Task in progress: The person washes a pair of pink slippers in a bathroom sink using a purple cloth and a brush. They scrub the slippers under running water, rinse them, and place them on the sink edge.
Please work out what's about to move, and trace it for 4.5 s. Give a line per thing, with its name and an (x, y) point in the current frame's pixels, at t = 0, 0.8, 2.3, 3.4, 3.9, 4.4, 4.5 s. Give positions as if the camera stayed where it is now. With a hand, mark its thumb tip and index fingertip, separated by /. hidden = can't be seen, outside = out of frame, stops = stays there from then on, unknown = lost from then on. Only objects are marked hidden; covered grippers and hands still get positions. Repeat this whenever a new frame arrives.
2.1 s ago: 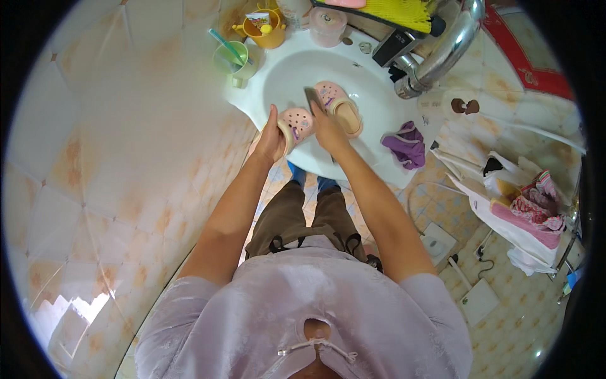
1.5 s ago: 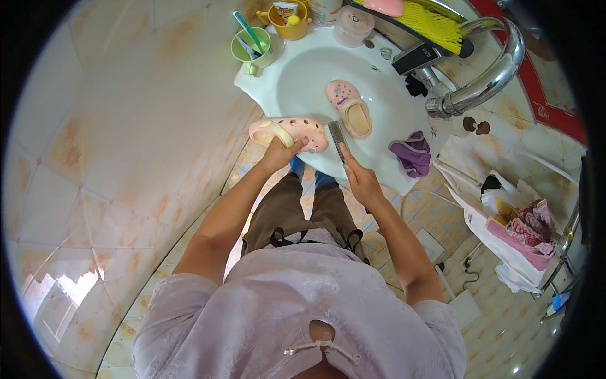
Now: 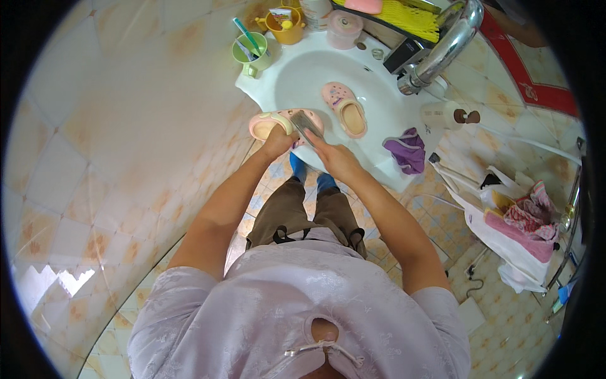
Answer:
pink slipper with cream strap: (285, 125) (291, 125) (325, 157) (337, 127) (330, 129) stops
grey scrubbing brush: (307, 128) (320, 98) (334, 128) (359, 96) (339, 100) (340, 78) (341, 76)
left hand: (299, 134)/(298, 128) (306, 141)/(305, 129) (328, 135)/(321, 131) (344, 139)/(333, 116) (348, 113)/(329, 88) stops
right hand: (314, 148)/(306, 130) (325, 127)/(321, 103) (348, 141)/(340, 130) (342, 116)/(363, 93) (350, 126)/(346, 101) (346, 114)/(346, 87) (346, 113)/(346, 86)

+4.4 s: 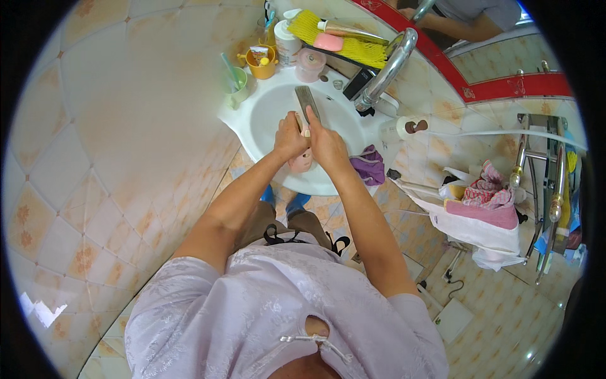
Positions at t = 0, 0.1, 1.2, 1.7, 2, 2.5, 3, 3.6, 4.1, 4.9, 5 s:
pink slipper with cream strap: (301, 152) (300, 150) (297, 120) (294, 116) (299, 121) (292, 121) (298, 124) (289, 112) (298, 119) (308, 127) (311, 118)
grey scrubbing brush: (308, 106) (309, 104) (316, 118) (307, 138) (318, 118) (320, 144) (332, 142) (344, 119) (343, 93) (337, 124) (327, 140)
left hand: (311, 136)/(295, 120) (311, 135)/(295, 118) (295, 108)/(303, 110) (301, 114)/(305, 118) (301, 113)/(304, 120) (297, 121)/(298, 124) (297, 130)/(298, 128) (286, 122)/(284, 121) (294, 124)/(297, 125) (308, 132)/(302, 133) (316, 137)/(306, 133)
right hand: (314, 137)/(313, 114) (313, 136)/(313, 113) (308, 153)/(322, 128) (314, 166)/(309, 145) (318, 154)/(316, 131) (324, 167)/(324, 147) (335, 169)/(333, 148) (350, 144)/(353, 121) (365, 104)/(367, 105) (355, 143)/(347, 128) (344, 151)/(337, 139)

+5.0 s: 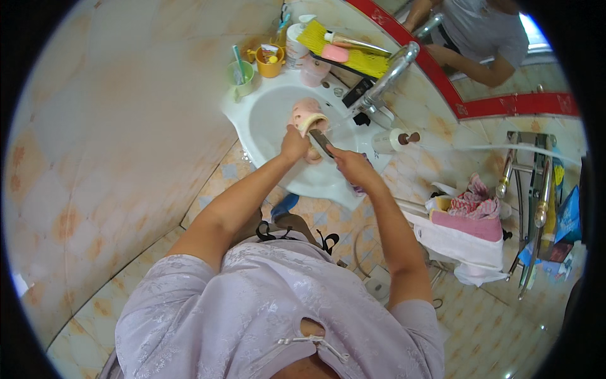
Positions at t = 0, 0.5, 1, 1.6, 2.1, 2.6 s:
pink slipper with cream strap: (309, 121) (322, 125) (299, 132) (304, 131) (322, 136) (311, 126)
grey scrubbing brush: (322, 143) (331, 182) (361, 120) (334, 135) (327, 138) (320, 141)
left hand: (311, 139)/(302, 135) (315, 111)/(327, 119) (295, 105)/(309, 113) (292, 101)/(312, 109) (317, 106)/(333, 117) (321, 122)/(309, 110)
right hand: (338, 154)/(332, 143) (326, 138)/(323, 131) (369, 137)/(368, 134) (341, 154)/(344, 138) (323, 143)/(326, 135) (320, 152)/(318, 144)

